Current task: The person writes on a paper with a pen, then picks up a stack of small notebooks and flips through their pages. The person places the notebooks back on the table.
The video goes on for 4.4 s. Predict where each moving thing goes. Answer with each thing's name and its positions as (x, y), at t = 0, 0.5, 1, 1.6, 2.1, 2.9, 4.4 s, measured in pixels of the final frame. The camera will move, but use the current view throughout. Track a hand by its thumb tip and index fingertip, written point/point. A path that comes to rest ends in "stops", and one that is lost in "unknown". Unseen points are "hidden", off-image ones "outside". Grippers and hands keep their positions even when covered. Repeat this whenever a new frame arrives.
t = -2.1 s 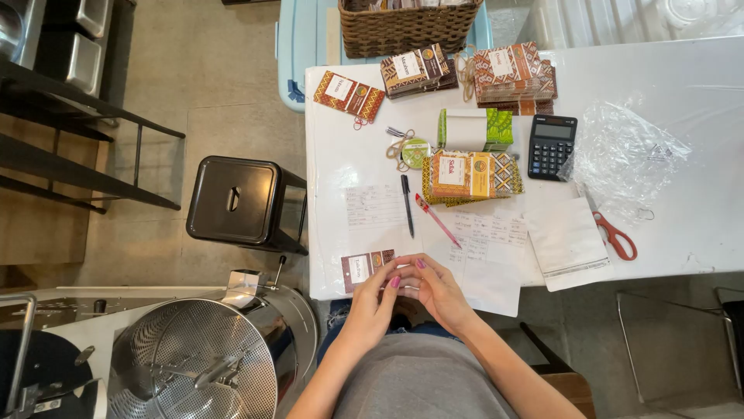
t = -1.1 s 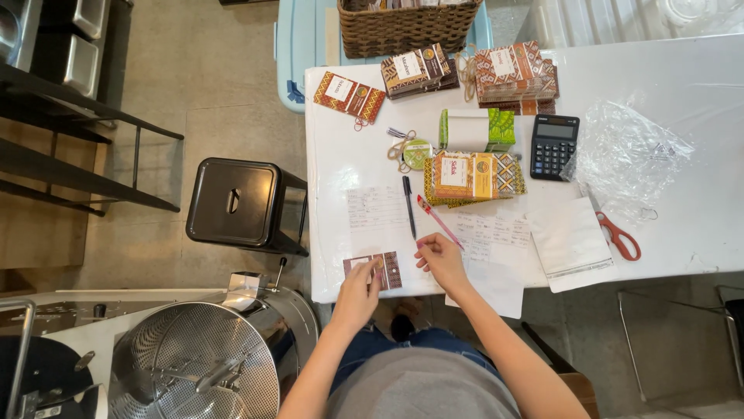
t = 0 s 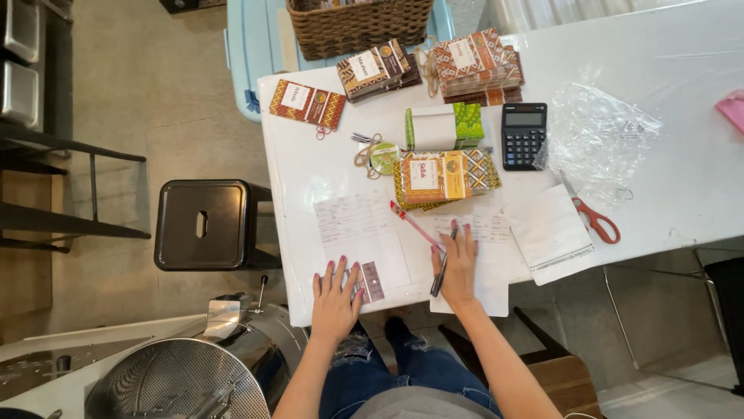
black pen: (444, 261) (457, 257) (460, 297) (455, 313) (454, 313) (451, 312) (450, 301)
pink pen: (417, 228) (417, 228) (417, 228) (414, 235) (405, 242) stops
white paper with handwritten notes: (471, 262) (462, 259) stops
left hand: (362, 291)/(359, 264) (356, 292)/(351, 265) (355, 291)/(350, 266) (408, 257)/(421, 248) (405, 272)/(414, 265) (347, 266)/(347, 244) (352, 268)/(347, 244)
right hand: (434, 248)/(440, 236) (442, 248)/(447, 239) (449, 277)/(443, 272) (441, 292)/(441, 285) (440, 293)/(439, 285) (440, 291)/(439, 284) (448, 285)/(443, 277)

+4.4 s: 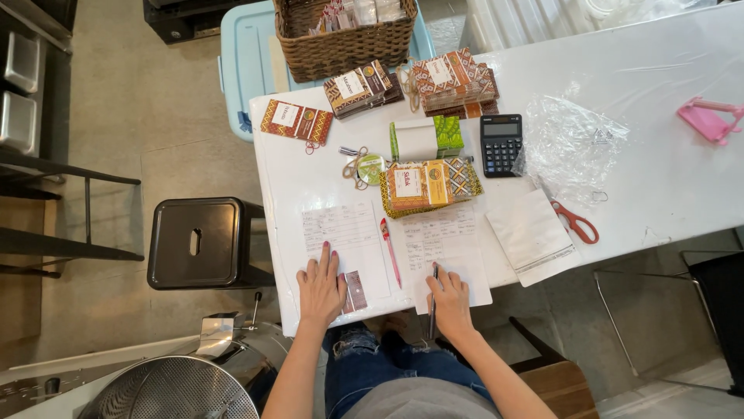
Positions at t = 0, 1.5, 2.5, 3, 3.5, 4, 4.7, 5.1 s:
black pen: (434, 303) (394, 294) (354, 231) stops
left hand: (341, 277)/(336, 254) (349, 290)/(335, 253) stops
right hand: (436, 291)/(429, 283) (380, 275)/(385, 272) (334, 213)/(341, 234) (338, 214)/(343, 235) (341, 215)/(346, 235) stops

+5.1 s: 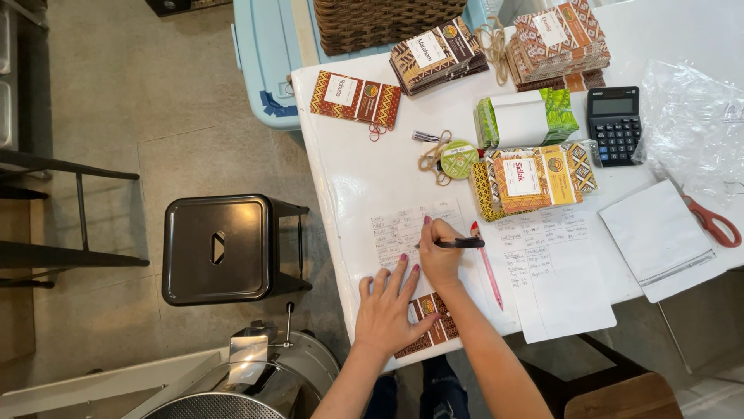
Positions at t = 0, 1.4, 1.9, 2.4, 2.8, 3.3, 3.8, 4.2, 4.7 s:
black pen: (451, 243) (460, 239) (462, 237) (477, 234) (474, 235) stops
right hand: (429, 220)/(437, 248) (425, 216)/(438, 241) (432, 216)/(440, 230) (458, 209)/(446, 230) (454, 211)/(444, 231) (442, 215)/(456, 242) stops

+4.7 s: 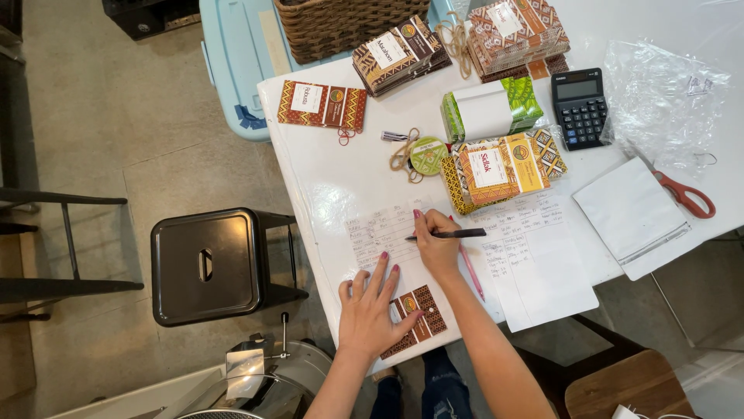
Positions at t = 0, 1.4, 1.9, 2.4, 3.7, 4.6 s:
white paper with handwritten table: (408, 274) (408, 274) (408, 274) (408, 274) (394, 282) (395, 283)
brown patterned label card: (407, 321) (407, 321) (407, 321) (407, 321) (394, 332) (395, 333)
left hand: (422, 312)/(395, 270) (421, 312)/(395, 270) (421, 312)/(395, 269) (421, 312)/(396, 269) (406, 322)/(382, 279) (406, 322)/(382, 278)

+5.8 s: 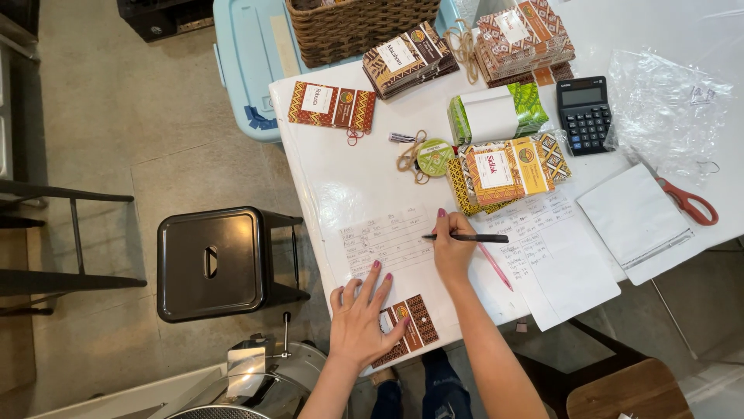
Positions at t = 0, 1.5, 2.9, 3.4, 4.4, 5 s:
black pen: (465, 237) (467, 238) (448, 235) stops
right hand: (440, 212)/(445, 236) (466, 215)/(443, 233) (431, 218)/(420, 236) (430, 219)/(420, 236) (429, 220)/(420, 237) (423, 218)/(425, 234)

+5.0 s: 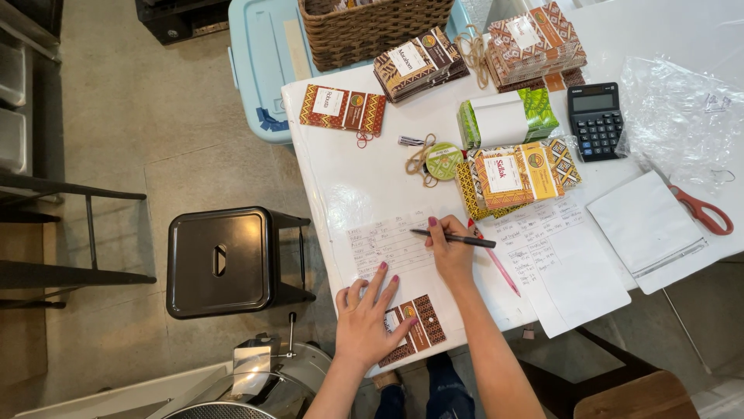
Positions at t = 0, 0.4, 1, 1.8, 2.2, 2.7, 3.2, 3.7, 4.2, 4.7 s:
black pen: (453, 237) (403, 281) (406, 281) (483, 288) (475, 285) (532, 290) (550, 289) stops
white paper with handwritten notes: (558, 262) (558, 262) (558, 262) (537, 278) (529, 282) stops
right hand: (431, 220)/(433, 237) (392, 273)/(389, 266) (396, 275)/(394, 266) (473, 284)/(487, 271) (461, 284)/(480, 268) (532, 294)/(533, 275) (537, 292)/(551, 275) (536, 291)/(555, 270) (534, 293)/(551, 285) (535, 292)/(550, 285)

